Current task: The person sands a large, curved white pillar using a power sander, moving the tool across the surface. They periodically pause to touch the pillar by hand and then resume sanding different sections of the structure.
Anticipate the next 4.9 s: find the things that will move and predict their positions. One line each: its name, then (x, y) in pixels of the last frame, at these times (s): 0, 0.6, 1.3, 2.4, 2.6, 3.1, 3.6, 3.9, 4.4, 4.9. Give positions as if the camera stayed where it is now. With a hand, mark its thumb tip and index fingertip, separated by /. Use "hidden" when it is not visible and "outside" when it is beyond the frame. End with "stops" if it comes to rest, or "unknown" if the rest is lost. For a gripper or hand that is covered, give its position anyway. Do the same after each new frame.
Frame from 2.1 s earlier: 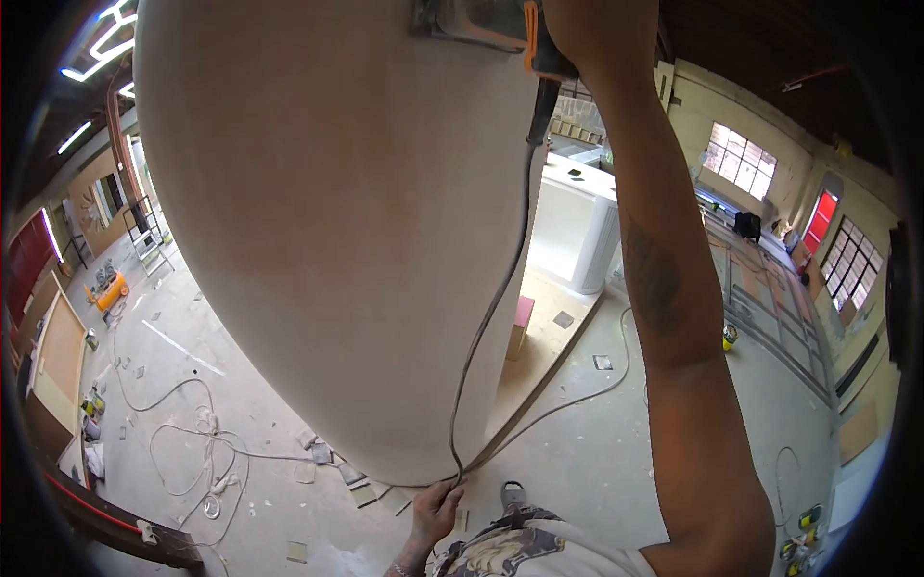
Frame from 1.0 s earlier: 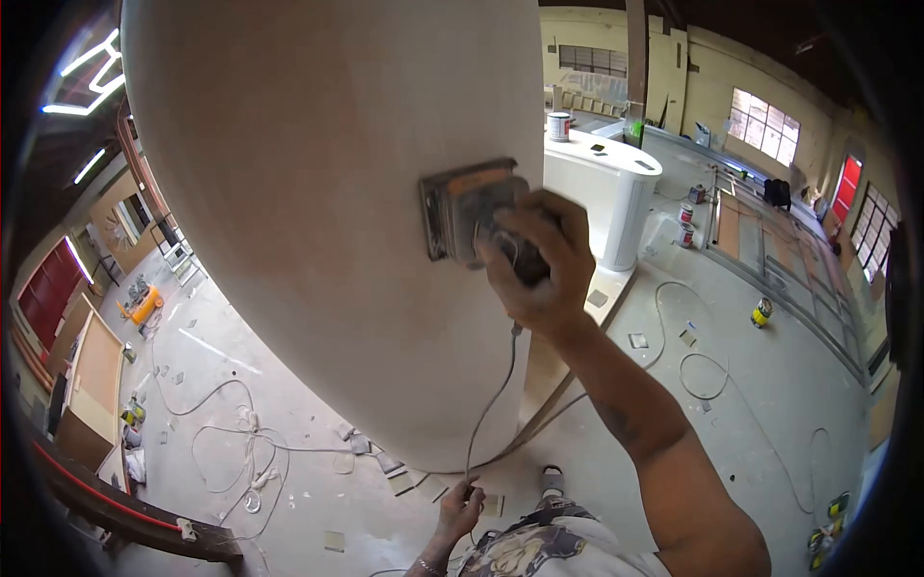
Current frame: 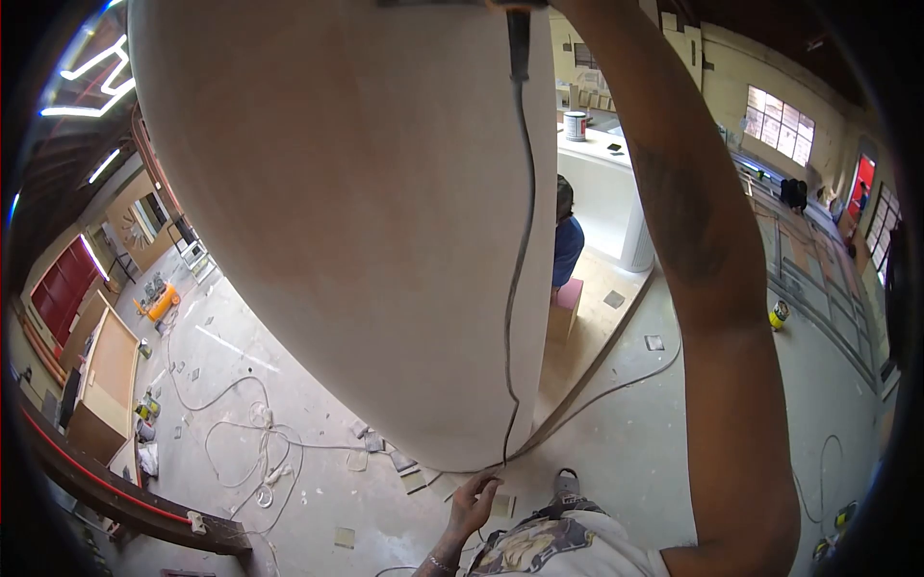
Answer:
orange and black corded power sander: (505, 6) (474, 163) (479, 151) outside (430, 24) (462, 221) (494, 192) (425, 14) (340, 23) (435, 236)
left hand: (493, 483)/(493, 473) (495, 483)/(495, 471) (460, 358)/(429, 314) outside outside (481, 229)/(405, 190) (500, 199)/(447, 153) outside outside (450, 241)/(376, 208)
right hand: outside (486, 177)/(499, 141) (500, 159)/(510, 119) unknown

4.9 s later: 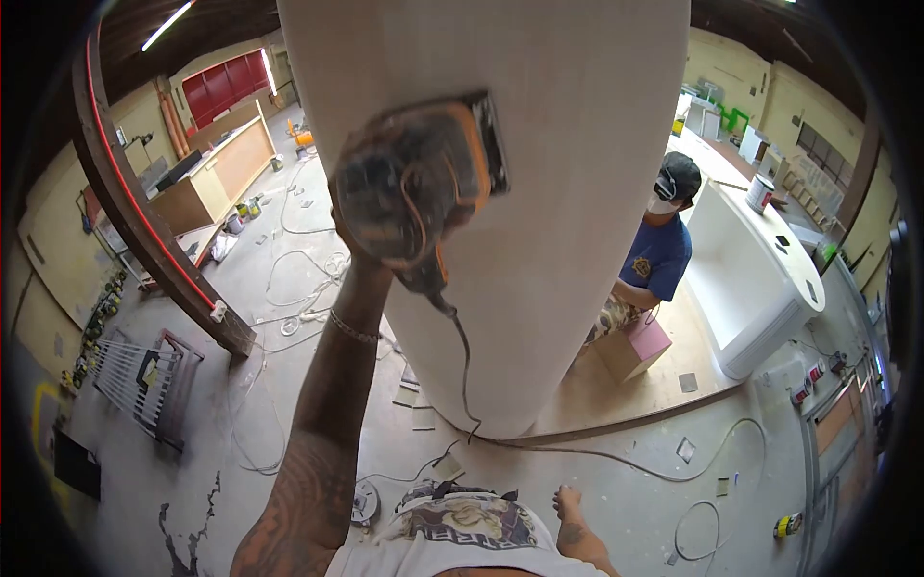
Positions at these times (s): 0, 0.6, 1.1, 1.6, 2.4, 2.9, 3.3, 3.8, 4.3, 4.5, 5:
orange and black corded power sander: (416, 185) (476, 268) outside (469, 20) (519, 289) (543, 247) (540, 282) (550, 86) outside outside (568, 247)
left hand: (426, 196)/(372, 138) (498, 291)/(449, 245) outside outside (532, 304)/(505, 265) (551, 263)/(534, 217) (538, 296)/(534, 257) (455, 393)/(454, 369) (381, 443)/(379, 438) (359, 458)/(359, 458) (346, 463)/(346, 463)
right hand: (560, 487)/(558, 487) (560, 499)/(559, 499) (557, 505)/(554, 504) (557, 492)/(553, 492) (506, 396)/(542, 362) (518, 329)/(588, 279) (494, 331)/(593, 310) (546, 130)/(685, 62) unknown

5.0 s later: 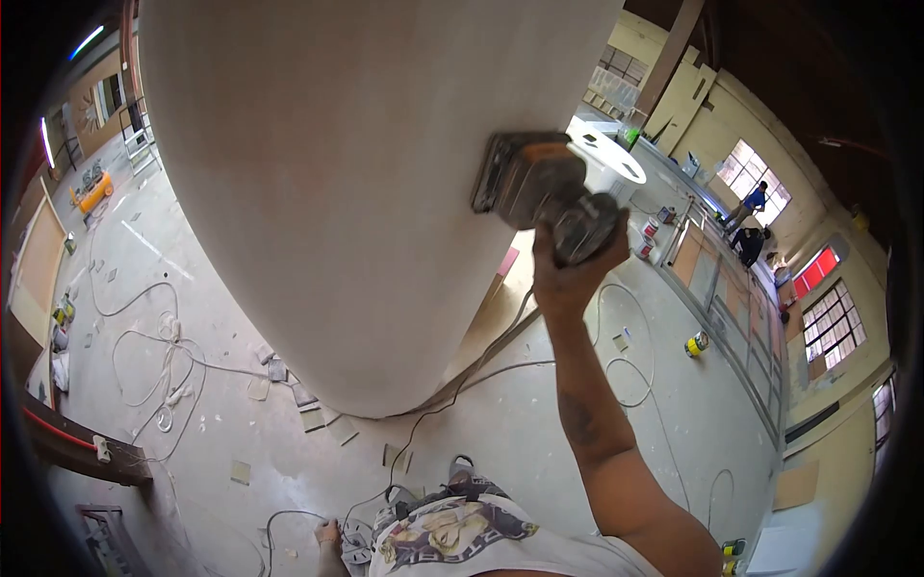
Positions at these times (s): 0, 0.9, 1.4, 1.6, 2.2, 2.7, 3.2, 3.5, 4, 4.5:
orange and black corded power sander: (546, 190) outside outside (616, 45) (643, 6) (622, 17) outside outside (585, 95) (532, 199)
left hand: (334, 516)/(332, 516) (338, 496)/(342, 503) (332, 489)/(335, 496) (333, 493)/(335, 498) (334, 483)/(337, 486) (336, 481)/(339, 485) (342, 486)/(345, 489) (339, 485)/(341, 489) (336, 488)/(335, 488) (335, 492)/(333, 492)

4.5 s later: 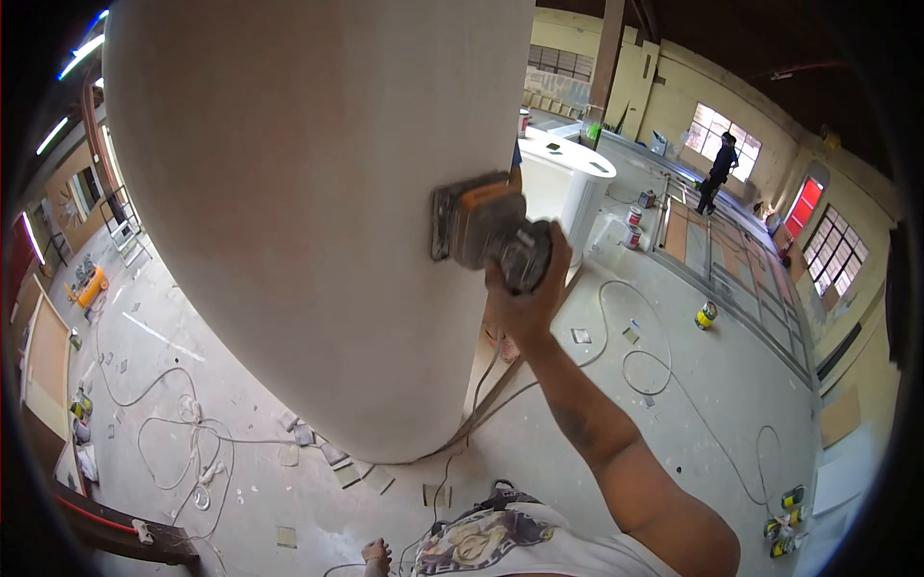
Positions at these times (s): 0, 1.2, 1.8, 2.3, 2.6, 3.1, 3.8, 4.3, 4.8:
orange and black corded power sander: (491, 226) (487, 255) (499, 225) (479, 241) (486, 209) outside (476, 150) (458, 245) (447, 270)
right hand: (490, 259)/(553, 218) (487, 285)/(543, 249) (496, 256)/(557, 214) (479, 277)/(539, 235) (488, 242)/(558, 196) unknown

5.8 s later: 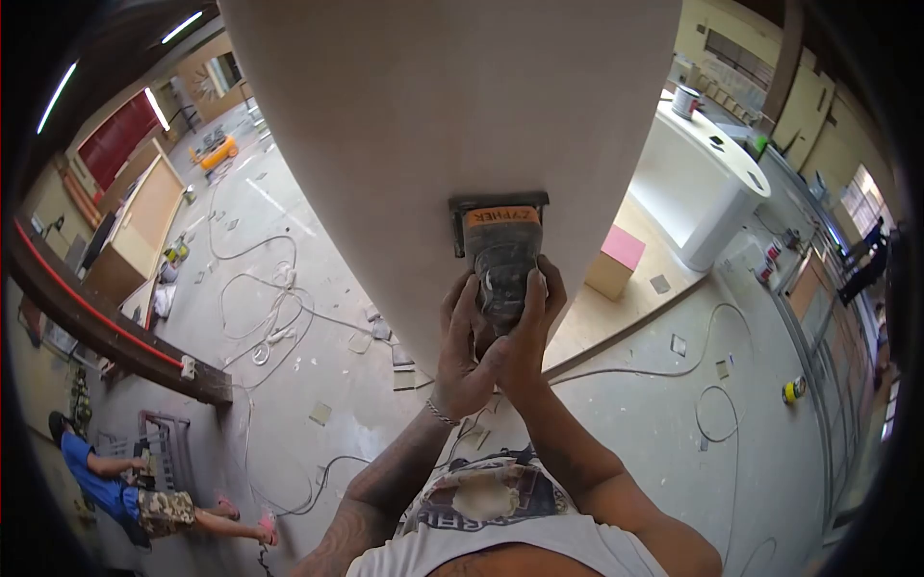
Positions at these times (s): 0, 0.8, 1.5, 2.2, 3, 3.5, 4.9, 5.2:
orange and black corded power sander: (502, 257) (513, 215) (507, 178) hidden outside (498, 200) outside (537, 22)
left hand: (503, 340)/(467, 279) (535, 275)/(471, 228) (521, 228)/(452, 191) unknown
right hand: (476, 306)/(533, 266) (501, 318)/(548, 236) (568, 356)/(558, 338) (570, 406)/(564, 397) (581, 406)/(573, 398) (588, 404)/(581, 399) (582, 399)/(575, 392) (586, 405)/(580, 399)

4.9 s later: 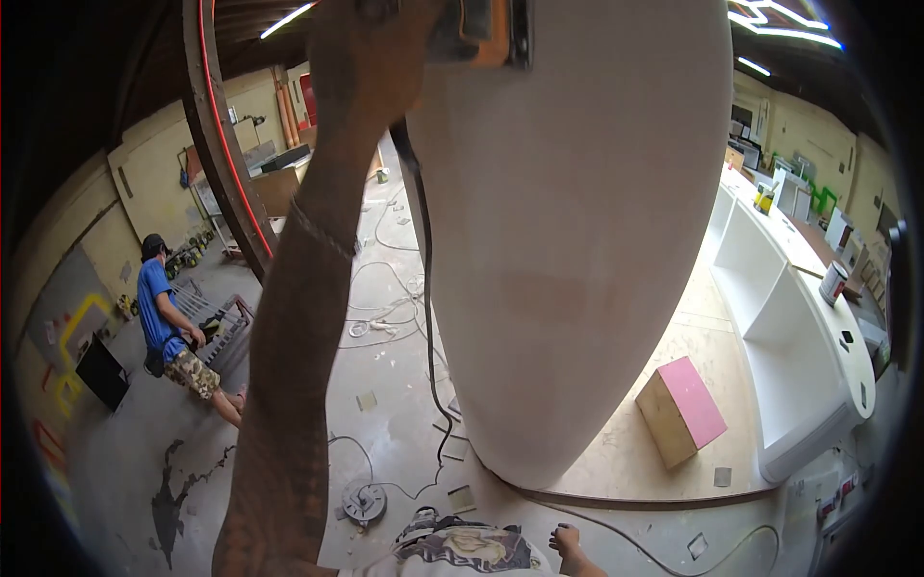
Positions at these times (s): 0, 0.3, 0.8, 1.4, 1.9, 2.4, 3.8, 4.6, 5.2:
orange and black corded power sander: (462, 32) (464, 144) (481, 290) (451, 135) (443, 98) (460, 251) (441, 237) (419, 185) (378, 36)
left hand: outside (442, 147)/(393, 99) (476, 324)/(437, 283) (436, 140)/(383, 94) (419, 79)/(376, 49) (451, 273)/(406, 227) (444, 265)/(400, 218) (428, 210)/(382, 159) outside
right hand: (556, 531)/(557, 523) (555, 539)/(556, 531) (559, 538)/(560, 530) (555, 540)/(556, 532) (552, 531)/(553, 523) (553, 537)/(553, 529) (545, 542)/(547, 534) (543, 528)/(546, 522) (528, 518)/(532, 512)

